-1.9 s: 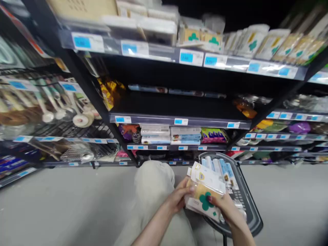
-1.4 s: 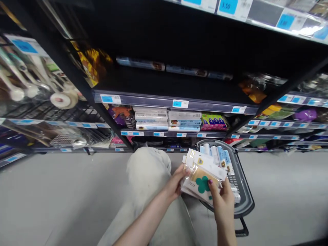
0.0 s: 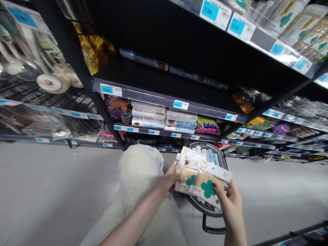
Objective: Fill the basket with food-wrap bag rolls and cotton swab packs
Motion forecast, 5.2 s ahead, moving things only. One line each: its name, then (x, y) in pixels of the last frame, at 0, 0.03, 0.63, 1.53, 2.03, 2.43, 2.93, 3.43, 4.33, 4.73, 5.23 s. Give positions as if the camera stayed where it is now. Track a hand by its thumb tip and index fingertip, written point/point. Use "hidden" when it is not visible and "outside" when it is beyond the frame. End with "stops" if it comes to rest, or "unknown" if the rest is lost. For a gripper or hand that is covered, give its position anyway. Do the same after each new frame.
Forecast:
stack of cotton swab packs: (189, 172) (189, 172) (192, 173) (191, 172) (191, 172) (191, 171) (189, 171) (194, 182) (192, 171) (190, 173) (189, 175)
cotton swab pack with green clover: (210, 184) (210, 185) (247, 203) (221, 188) (233, 195) (230, 188) (212, 184) (219, 182) hidden hidden hidden
cotton swab pack with green clover: hidden hidden hidden hidden hidden hidden hidden hidden (195, 178) (234, 189) (254, 198)
left hand: (186, 180)/(186, 162) (186, 180)/(186, 162) (185, 178)/(186, 160) (185, 177)/(184, 157) (185, 176)/(184, 158) (184, 176)/(182, 158) (187, 177)/(184, 161) (184, 185)/(194, 169) (188, 177)/(187, 162) stops
right hand: (214, 183)/(217, 171) (213, 184)/(217, 171) (246, 188)/(228, 175) (228, 181)/(219, 178) (243, 187)/(227, 180) (237, 187)/(240, 177) (220, 183)/(227, 173) (222, 178)/(229, 172) (203, 181)/(207, 179) (236, 183)/(233, 182) (237, 182)/(236, 183)

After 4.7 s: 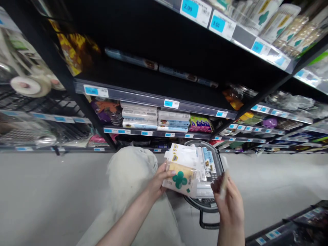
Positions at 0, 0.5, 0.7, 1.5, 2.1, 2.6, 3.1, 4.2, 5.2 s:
stack of cotton swab packs: (181, 172) (180, 173) (178, 175) (183, 176) (180, 166) (180, 167) (181, 175) (185, 166) (179, 172)
cotton swab pack with green clover: (223, 183) (243, 190) (214, 171) hidden hidden hidden hidden hidden hidden
cotton swab pack with green clover: hidden hidden hidden hidden (200, 175) (246, 201) (217, 173) hidden hidden
cotton swab pack with green clover: hidden hidden hidden hidden hidden hidden hidden (189, 178) (245, 195)
right hand: (226, 177)/(223, 176) (227, 176)/(226, 177) (224, 174)/(224, 176) (212, 176)/(210, 175) (207, 178)/(213, 179) (227, 182)/(227, 184) (230, 178)/(231, 180) (195, 182)/(201, 184) (235, 182)/(231, 179)

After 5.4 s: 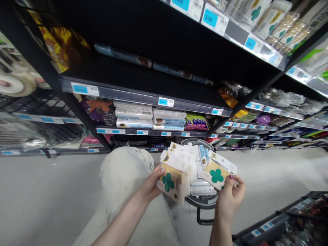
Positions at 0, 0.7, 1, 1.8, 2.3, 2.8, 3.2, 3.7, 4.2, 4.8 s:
stack of cotton swab packs: (175, 173) (180, 175) (180, 164) (175, 165) (175, 167) (178, 169) (181, 171) (179, 163) (175, 166) (175, 167)
cotton swab pack with green clover: hidden hidden (178, 176) (241, 193) (240, 188) (198, 173) hidden hidden hidden hidden
cotton swab pack with green clover: hidden hidden hidden hidden hidden hidden hidden (177, 171) (243, 188) (240, 187)
left hand: (168, 169)/(173, 161) (173, 171)/(176, 162) (175, 169)/(174, 160) (167, 164)/(169, 160) (168, 165)/(171, 162) (169, 167)/(174, 162) (170, 167)/(174, 161) (170, 165)/(173, 160) (167, 163)/(170, 162) (166, 164)/(169, 164)
right hand: (229, 175)/(231, 176) (203, 171)/(200, 167) (182, 179)/(190, 182) (226, 179)/(227, 186) (233, 178)/(228, 180) (203, 170)/(200, 170) (199, 169)/(195, 165) (182, 176)/(188, 179) (224, 175)/(224, 171) (234, 176)/(231, 173)

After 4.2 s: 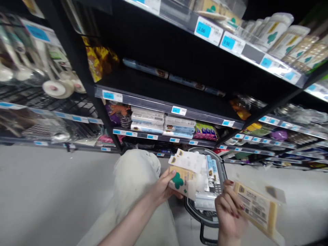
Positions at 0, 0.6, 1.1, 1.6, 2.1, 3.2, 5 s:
stack of cotton swab packs: (184, 174) (185, 175) (187, 177) (190, 174) (197, 184) (185, 174) (180, 178)
cotton swab pack with green clover: (257, 208) (253, 206) (208, 181) hidden hidden hidden hidden
left hand: (177, 170)/(179, 170) (176, 171)/(179, 171) (176, 171)/(180, 172) (185, 175)/(186, 171) unknown
right hand: (235, 190)/(235, 186) (246, 193)/(243, 189) (213, 182)/(211, 178) (193, 183)/(200, 169) (202, 192)/(202, 181) (189, 180)/(194, 165) (232, 186)/(226, 187)

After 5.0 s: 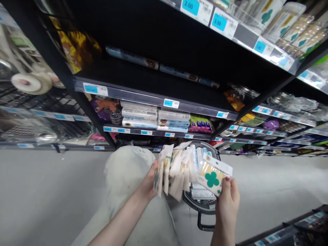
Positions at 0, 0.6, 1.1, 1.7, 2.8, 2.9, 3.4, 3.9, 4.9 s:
stack of cotton swab packs: (173, 172) (179, 173) (178, 173) (180, 168) (177, 171) (177, 170) (175, 170) (179, 176) (179, 177)
cotton swab pack with green clover: (214, 176) (195, 176) hidden hidden hidden hidden hidden hidden hidden
cotton swab pack with green clover: hidden hidden hidden (181, 177) (235, 185) (216, 172) (199, 175) hidden hidden
left hand: (161, 156)/(172, 166) (168, 162)/(174, 163) (173, 164)/(173, 166) (169, 163)/(175, 161) (169, 165)/(172, 157) (168, 164)/(171, 156) (167, 164)/(172, 158) (172, 166)/(175, 158) (177, 183)/(174, 156)
right hand: (225, 176)/(220, 178) (200, 171)/(194, 175) (182, 183)/(195, 174) (193, 179)/(192, 179) (219, 176)/(218, 185) (223, 176)/(220, 183) (204, 177)/(198, 182) (196, 173)/(189, 173) (203, 168)/(200, 168)

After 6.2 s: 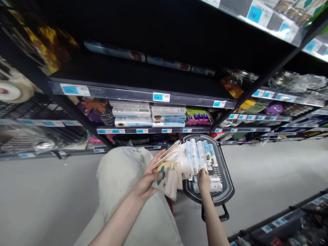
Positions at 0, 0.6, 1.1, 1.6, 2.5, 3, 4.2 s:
stack of cotton swab packs: (170, 171) (172, 167) (171, 166) (175, 166) (177, 171) (176, 177) (174, 175)
cotton swab pack with green clover: (191, 166) (189, 164) (199, 162) hidden hidden hidden hidden
cotton swab pack with green clover: hidden hidden hidden hidden (178, 157) (176, 163) (227, 179)
left hand: (164, 175)/(165, 150) (166, 170)/(166, 150) (165, 169)/(165, 149) (168, 166)/(167, 149) (178, 184)/(173, 154) (174, 197)/(175, 160) (172, 183)/(169, 159)
right hand: (200, 173)/(200, 173) (190, 162)/(192, 161) (199, 164)/(201, 165) unknown

